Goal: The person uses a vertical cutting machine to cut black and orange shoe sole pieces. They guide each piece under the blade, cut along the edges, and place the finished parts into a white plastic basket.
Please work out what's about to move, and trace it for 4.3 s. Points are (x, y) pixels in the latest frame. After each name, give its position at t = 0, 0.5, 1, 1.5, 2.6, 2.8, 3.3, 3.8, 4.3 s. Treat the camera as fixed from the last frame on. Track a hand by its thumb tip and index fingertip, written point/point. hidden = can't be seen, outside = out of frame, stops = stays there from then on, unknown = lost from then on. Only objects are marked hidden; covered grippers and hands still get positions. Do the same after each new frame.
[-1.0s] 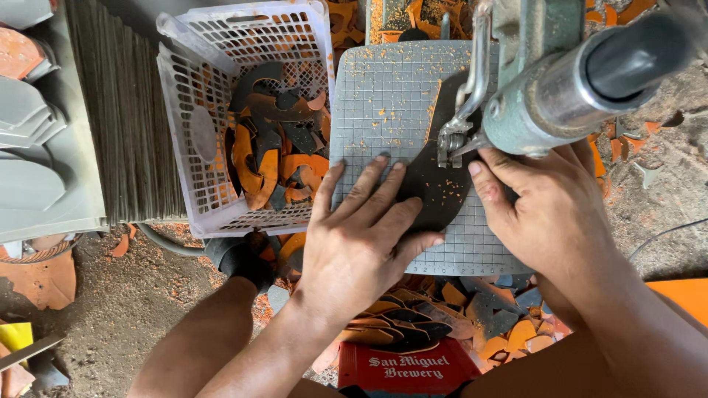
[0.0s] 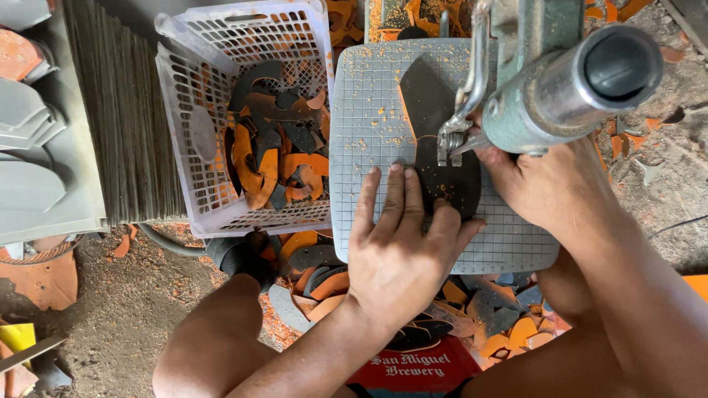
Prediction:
black and orange sole piece: (441, 138) (439, 138) (433, 135) (428, 130) (421, 123) (419, 122) (413, 118) (407, 114) (403, 111)
left hand: (480, 224)/(437, 210) (422, 241)/(412, 181) (418, 240)/(415, 188) (424, 232)/(421, 184) (424, 220)/(424, 175) (424, 215)/(425, 173) (424, 213)/(424, 168) (425, 205)/(423, 162) (423, 200)/(420, 157)
right hand: (480, 142)/(478, 122) (442, 227)/(467, 195) (450, 217)/(472, 190) (464, 204)/(478, 177) (480, 179)/(477, 158) (485, 174)/(479, 154) (483, 165)/(480, 155) (472, 156)/(481, 120) (487, 137)/(489, 107)

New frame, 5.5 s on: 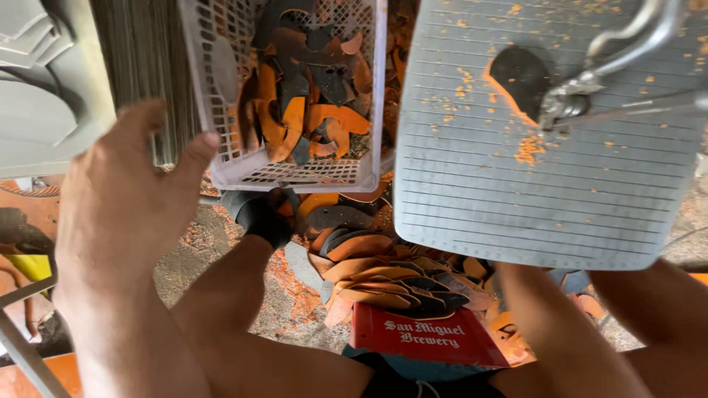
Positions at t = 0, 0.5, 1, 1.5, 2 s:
curved black and orange sole piece: hidden hidden (464, 315) (500, 222) (493, 177)
left hand: (215, 134)/(152, 101) (252, 160)/(212, 130) (317, 134)/(294, 100) (398, 201)/(439, 161) (402, 178)/(436, 110)
right hand: (442, 184)/(437, 165) (390, 223)/(380, 202) (485, 354)/(484, 308) (535, 274)/(531, 195) (529, 236)/(546, 199)

